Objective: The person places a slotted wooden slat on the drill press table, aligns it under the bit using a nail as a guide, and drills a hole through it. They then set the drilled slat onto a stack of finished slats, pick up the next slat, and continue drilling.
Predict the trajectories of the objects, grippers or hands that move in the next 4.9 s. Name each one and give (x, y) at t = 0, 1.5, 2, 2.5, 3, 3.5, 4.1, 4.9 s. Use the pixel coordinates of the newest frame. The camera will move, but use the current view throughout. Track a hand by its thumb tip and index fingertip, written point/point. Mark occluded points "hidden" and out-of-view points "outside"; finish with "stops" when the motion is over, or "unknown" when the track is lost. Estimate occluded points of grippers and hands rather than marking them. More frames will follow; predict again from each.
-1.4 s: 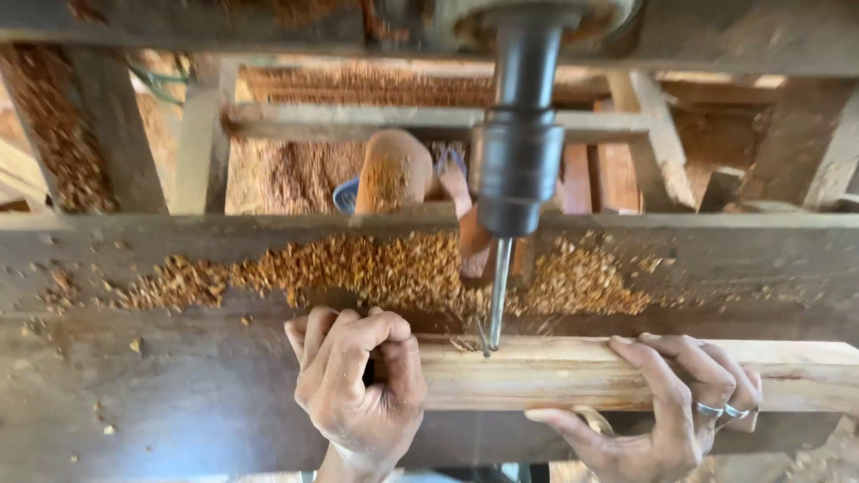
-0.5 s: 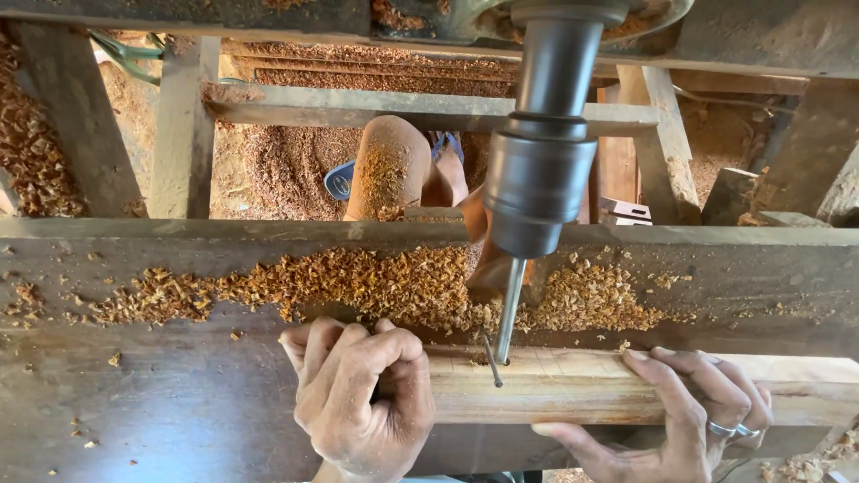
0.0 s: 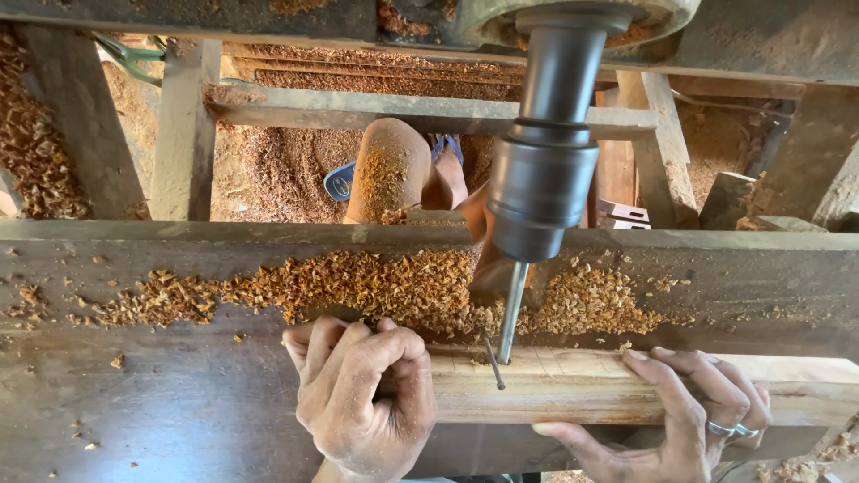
right hand: (543, 427)/(635, 358) (545, 421)/(639, 352) (546, 417)/(653, 351) (544, 425)/(640, 363) stops

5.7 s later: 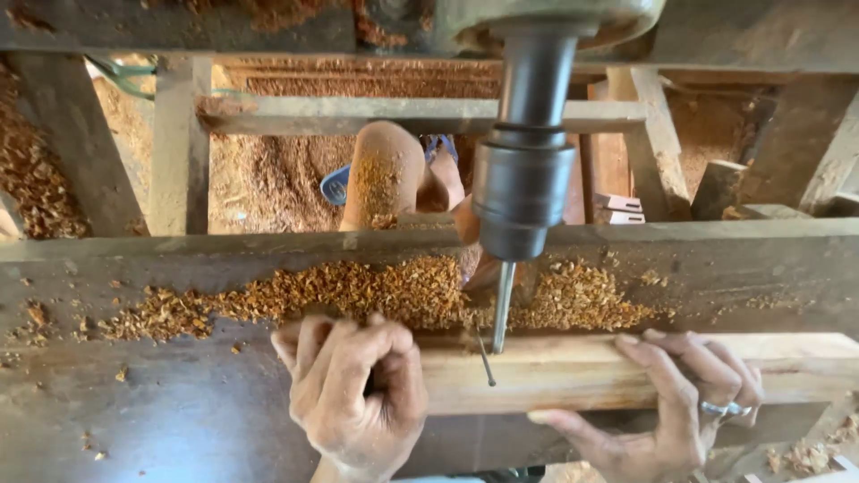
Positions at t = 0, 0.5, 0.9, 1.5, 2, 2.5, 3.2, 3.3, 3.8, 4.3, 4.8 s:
light wooden slat: (593, 372) (605, 395) (595, 381) (587, 376) (583, 375) (578, 372) (581, 368) (583, 367) (585, 365) (583, 360) (598, 376)
right hand: (539, 420)/(633, 352) (538, 429)/(635, 361) (534, 421)/(624, 358) (536, 419)/(621, 353) (531, 417)/(621, 350) (529, 415)/(615, 346) (534, 413)/(618, 340) (533, 413)/(618, 339) (534, 411)/(621, 337) (533, 403)/(621, 329) (537, 415)/(632, 346)

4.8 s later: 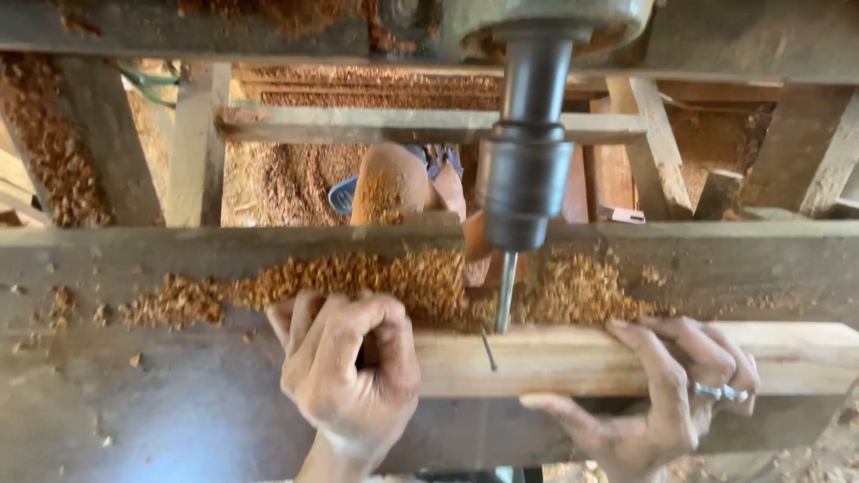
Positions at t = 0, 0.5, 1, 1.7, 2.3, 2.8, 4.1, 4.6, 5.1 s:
light wooden slat: (584, 360) (592, 379) (580, 360) (581, 354) (582, 352) (580, 349) (579, 354) (597, 371) (598, 368)

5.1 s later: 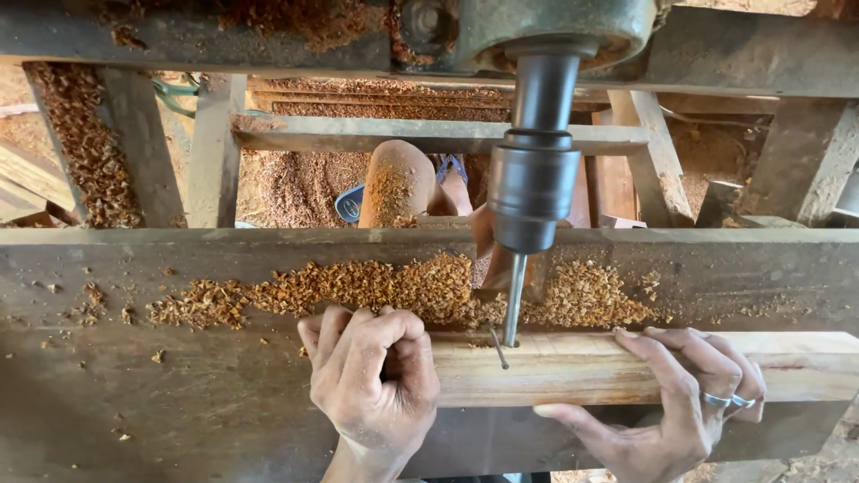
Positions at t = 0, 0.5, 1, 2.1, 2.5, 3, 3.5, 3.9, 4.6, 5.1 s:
light wooden slat: (597, 369) (608, 391) (570, 410) (626, 376) (604, 365) (612, 359) (604, 350) (608, 366) (556, 351) outside
left hand: (407, 316)/(411, 328) (408, 327)/(413, 336) (392, 352)/(397, 369) (409, 324)/(422, 331) (403, 321)/(414, 327) (410, 313)/(420, 322) (402, 303)/(413, 311) (414, 310)/(423, 315) outside (365, 406)/(367, 421)
right hand: (534, 402)/(626, 340) (542, 414)/(637, 354) (558, 405)/(647, 352) (562, 407)/(648, 342) (545, 398)/(633, 337) (549, 387)/(638, 331) stops

